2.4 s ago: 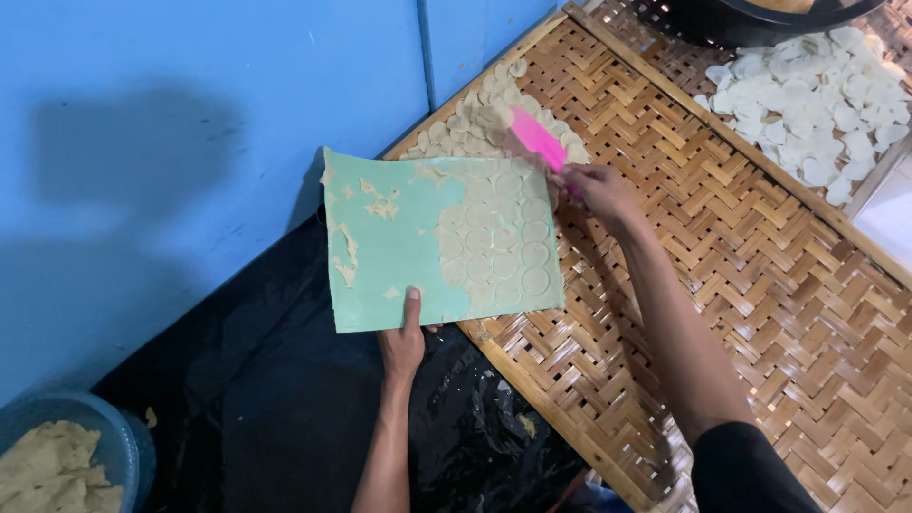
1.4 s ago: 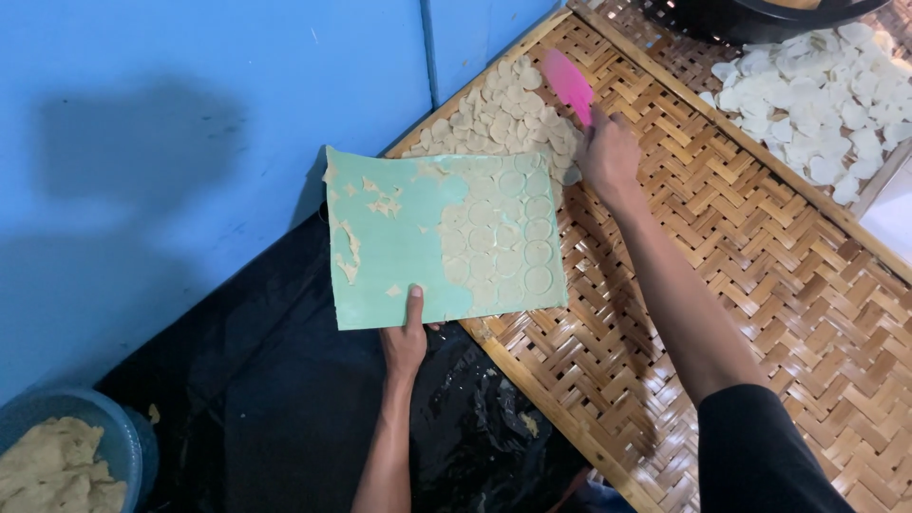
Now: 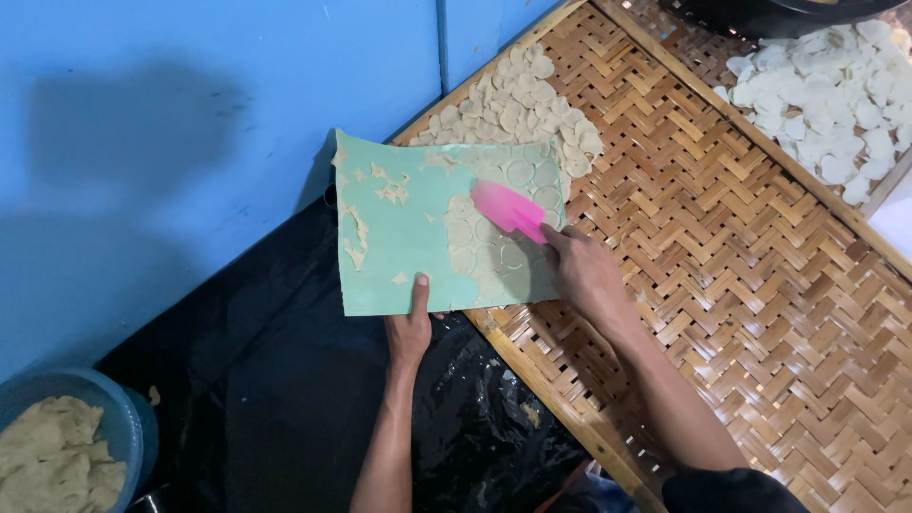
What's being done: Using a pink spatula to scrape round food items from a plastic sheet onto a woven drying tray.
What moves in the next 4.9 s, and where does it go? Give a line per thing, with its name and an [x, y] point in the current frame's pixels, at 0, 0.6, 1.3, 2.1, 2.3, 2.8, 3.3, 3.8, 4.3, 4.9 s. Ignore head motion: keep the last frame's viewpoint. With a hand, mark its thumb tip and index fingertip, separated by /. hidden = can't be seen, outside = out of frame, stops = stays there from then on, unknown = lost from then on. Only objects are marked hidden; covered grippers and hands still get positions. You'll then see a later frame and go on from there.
pink spatula: [514, 212] [504, 219] [565, 145] [576, 96] [586, 93] [541, 195] [538, 190] [531, 194] [509, 204] [474, 252]
round dough slice: [462, 207] [462, 203] [535, 117] [546, 71] [546, 71] hidden hidden hidden hidden hidden
round dough slice: hidden hidden hidden hidden hidden [493, 176] [493, 176] [493, 176] [470, 185] [426, 248]
right hand: [547, 246]/[543, 227] [539, 252]/[532, 239] [583, 187]/[580, 178] [597, 138]/[597, 107] [606, 153]/[608, 115] [573, 236]/[568, 212] [568, 222]/[565, 208] [564, 227]/[555, 211] [553, 241]/[541, 228] [523, 274]/[508, 272]

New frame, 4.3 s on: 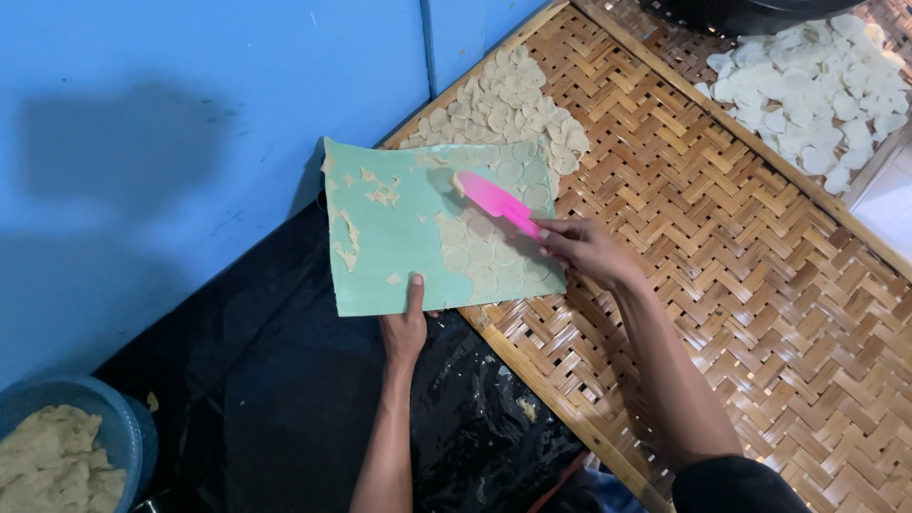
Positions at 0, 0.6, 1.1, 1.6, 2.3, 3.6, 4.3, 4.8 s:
pink spatula: [500, 202] [467, 251] [468, 237] [467, 256] [476, 276] [473, 250] [579, 105] [591, 91]
round dough slice: [460, 184] [418, 248] [421, 251] [421, 251] [421, 251] [429, 232] [546, 86] [546, 90]
left hand: [419, 278]/[424, 278] [416, 280]/[425, 287] [413, 275]/[410, 272] [414, 277]/[411, 272] [413, 278]/[412, 273] [417, 279]/[415, 276] [424, 273]/[411, 264] [424, 274]/[412, 265]
right hand: [545, 238]/[533, 225] [516, 272]/[501, 270] [521, 263]/[505, 253] [517, 283]/[503, 266] [521, 306]/[514, 284] [519, 285]/[506, 275] [596, 136]/[599, 127] [600, 147]/[610, 110]

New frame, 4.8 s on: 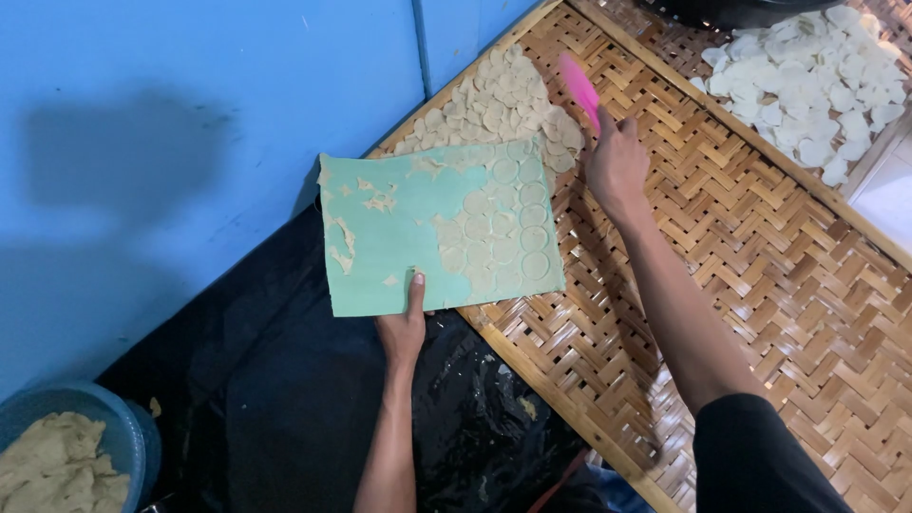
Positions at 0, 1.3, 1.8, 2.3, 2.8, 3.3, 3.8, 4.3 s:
pink spatula: [581, 90] [497, 251] [501, 255] [499, 259] [488, 275] [488, 293] [546, 182] [584, 110]
round dough slice: hidden [451, 258] [451, 258] [451, 258] [439, 272] [440, 298] [508, 158] [551, 87]
right hand: [592, 146]/[601, 108] [543, 289]/[534, 268] [550, 289]/[539, 271] [544, 290]/[536, 273] [541, 302]/[527, 289] [546, 315]/[533, 309] [586, 226]/[575, 212] [602, 143]/[604, 133]

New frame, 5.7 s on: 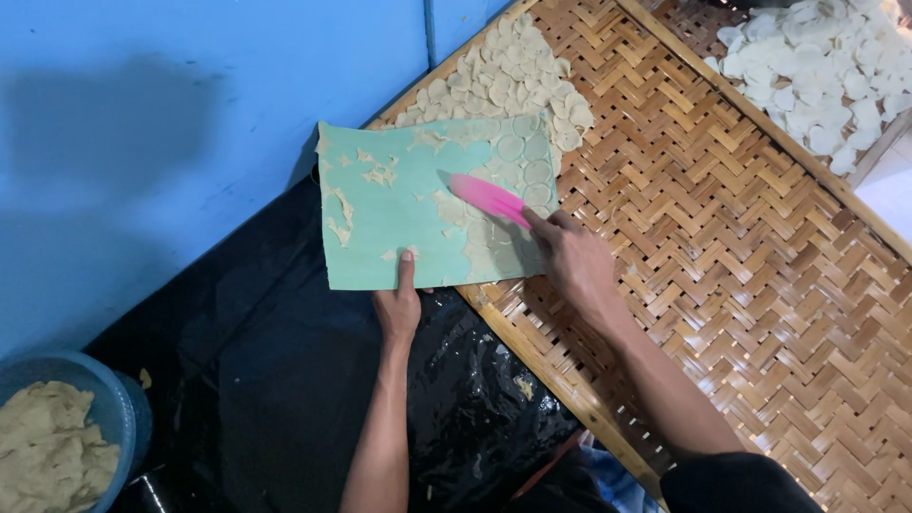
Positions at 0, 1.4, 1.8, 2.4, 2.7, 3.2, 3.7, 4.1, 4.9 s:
green plastic sheet: [436, 204] [440, 205] [438, 204] [440, 205] [441, 204] [447, 201] [448, 201] [447, 203] [493, 207]
pink spatula: [493, 201] [505, 214] [499, 243] [499, 220] [494, 222] [612, 96] [610, 94] [627, 105] [583, 234]
round dough slice: hidden hidden hidden [451, 212] [451, 207] [576, 69] stops
left hand: [409, 257]/[410, 250] [409, 255]/[418, 257] [407, 256]/[416, 257] [408, 256]/[415, 254] [409, 255]/[416, 252] [414, 251]/[420, 248] [415, 250]/[419, 248] [416, 249]/[428, 248] [460, 258]/[468, 252]
right hand: [543, 234]/[527, 212] [543, 251]/[541, 234] [544, 274]/[539, 254] [539, 253]/[532, 235] [538, 256]/[531, 238] [627, 140]/[633, 125] [625, 134]/[631, 115] [634, 157]/[643, 134] [600, 292]/[602, 268]

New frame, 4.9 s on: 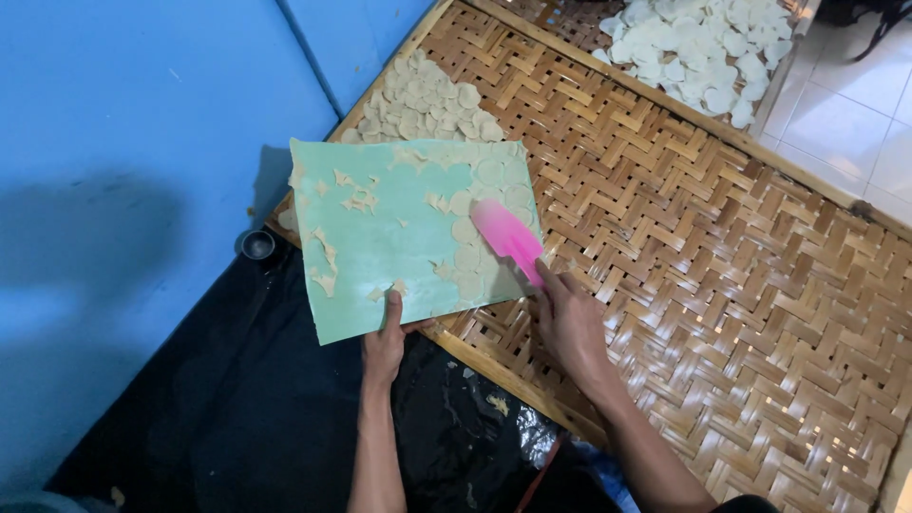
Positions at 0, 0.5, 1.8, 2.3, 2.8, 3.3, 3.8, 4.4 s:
pink spatula: [512, 239] [514, 237] [524, 203] [545, 126] [538, 138] [542, 141] [520, 141] [531, 146]
round dough slice: hidden hidden [485, 180] [507, 103] [502, 121] [503, 118] [487, 105] [489, 105]
left hand: [396, 292]/[408, 282] [394, 291]/[388, 274] stops
right hand: [540, 292]/[538, 268] [544, 288]/[545, 262] [555, 252]/[550, 233] [572, 171]/[572, 149] [562, 181]/[561, 157] [567, 192]/[565, 164] [557, 197]/[549, 163] [556, 196]/[551, 165]

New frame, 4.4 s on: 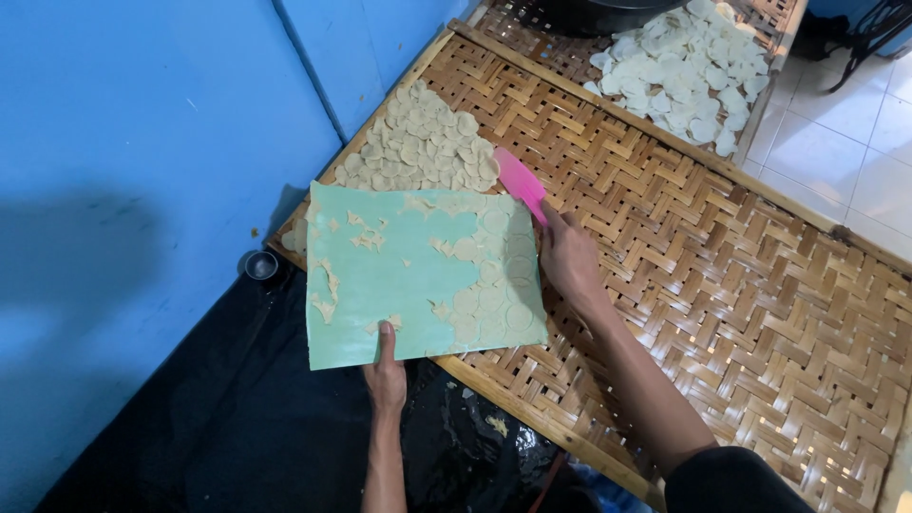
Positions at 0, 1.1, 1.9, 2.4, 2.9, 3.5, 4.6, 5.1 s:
pink spatula: [523, 184] [514, 256] [512, 260] [506, 257] [536, 201] [536, 189] [529, 236] [545, 187]
round dough slice: hidden [468, 247] [468, 247] [467, 232] [498, 180] [497, 183] hidden hidden
round dough slice: hidden hidden hidden hidden hidden [496, 220] [497, 216] [510, 163]
right hand: [547, 230]/[542, 201] [551, 300]/[545, 276] [548, 299]/[540, 277] [541, 299]/[532, 279] [562, 246]/[561, 226] [572, 242]/[562, 207] [564, 275]/[561, 256] [570, 231]/[569, 214]

